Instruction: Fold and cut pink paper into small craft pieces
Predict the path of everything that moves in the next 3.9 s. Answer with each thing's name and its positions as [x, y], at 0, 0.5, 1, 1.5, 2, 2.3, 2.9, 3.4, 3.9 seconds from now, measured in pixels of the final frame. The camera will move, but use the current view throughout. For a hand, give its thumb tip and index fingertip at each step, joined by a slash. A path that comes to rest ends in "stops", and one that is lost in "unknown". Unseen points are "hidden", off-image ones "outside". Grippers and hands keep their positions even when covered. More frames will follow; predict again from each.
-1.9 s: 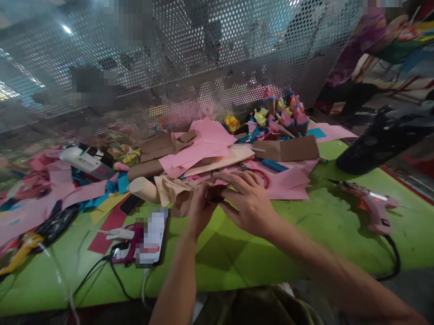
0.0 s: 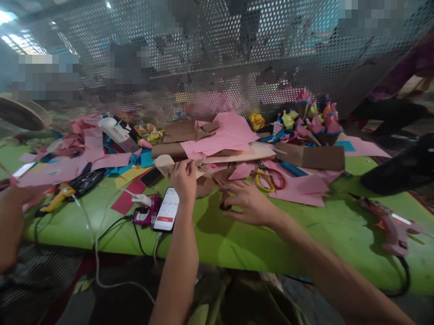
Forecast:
small brown paper cone: [225, 200] [229, 199] [235, 203] stops
crumpled beige paper piece: [194, 168] [208, 163] [235, 180] [239, 164] [238, 165] [233, 162] [233, 165] [230, 166] [234, 170]
left hand: [193, 164]/[194, 162] [198, 160]/[198, 160] [233, 174]/[233, 171] [224, 169]/[221, 157] [226, 172]/[229, 163] [226, 169]/[224, 168] [225, 170]/[216, 157] [227, 172]/[221, 167] [232, 174]/[227, 169]
right hand: [223, 214]/[226, 210] [225, 212]/[235, 214] [237, 180]/[239, 175] [247, 173]/[252, 170] [245, 177]/[248, 177] [248, 170]/[254, 173] [247, 173]/[250, 167] [238, 180]/[237, 174] [240, 177]/[241, 175]

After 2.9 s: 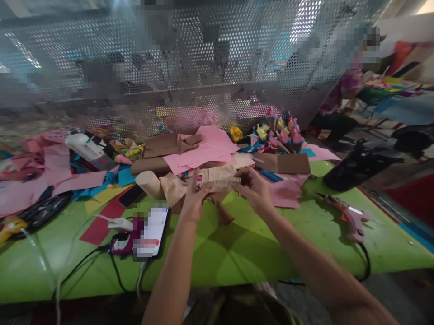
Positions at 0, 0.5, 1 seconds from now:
left hand: [212, 184]/[201, 171] [214, 185]/[207, 180] [218, 187]/[213, 182]
right hand: [232, 184]/[234, 178] [225, 193]/[223, 187] [227, 189]/[227, 187]

